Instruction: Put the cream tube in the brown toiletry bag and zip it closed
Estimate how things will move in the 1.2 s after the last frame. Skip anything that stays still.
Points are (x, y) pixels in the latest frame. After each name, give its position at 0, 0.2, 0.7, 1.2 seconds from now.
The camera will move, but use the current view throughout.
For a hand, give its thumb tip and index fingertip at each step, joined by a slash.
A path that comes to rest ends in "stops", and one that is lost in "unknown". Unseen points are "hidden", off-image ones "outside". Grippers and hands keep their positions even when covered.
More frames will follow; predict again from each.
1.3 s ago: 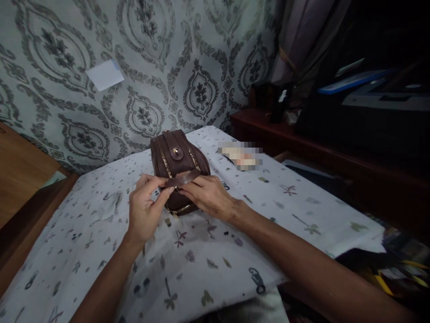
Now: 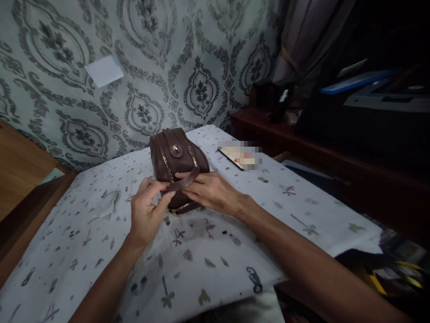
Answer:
left hand: (170, 189)/(174, 190) (172, 193)/(176, 193) (175, 199)/(183, 197) (185, 186)/(186, 183)
right hand: (186, 189)/(179, 191) (185, 189)/(176, 186) (193, 199)/(184, 201) (200, 170)/(191, 167)

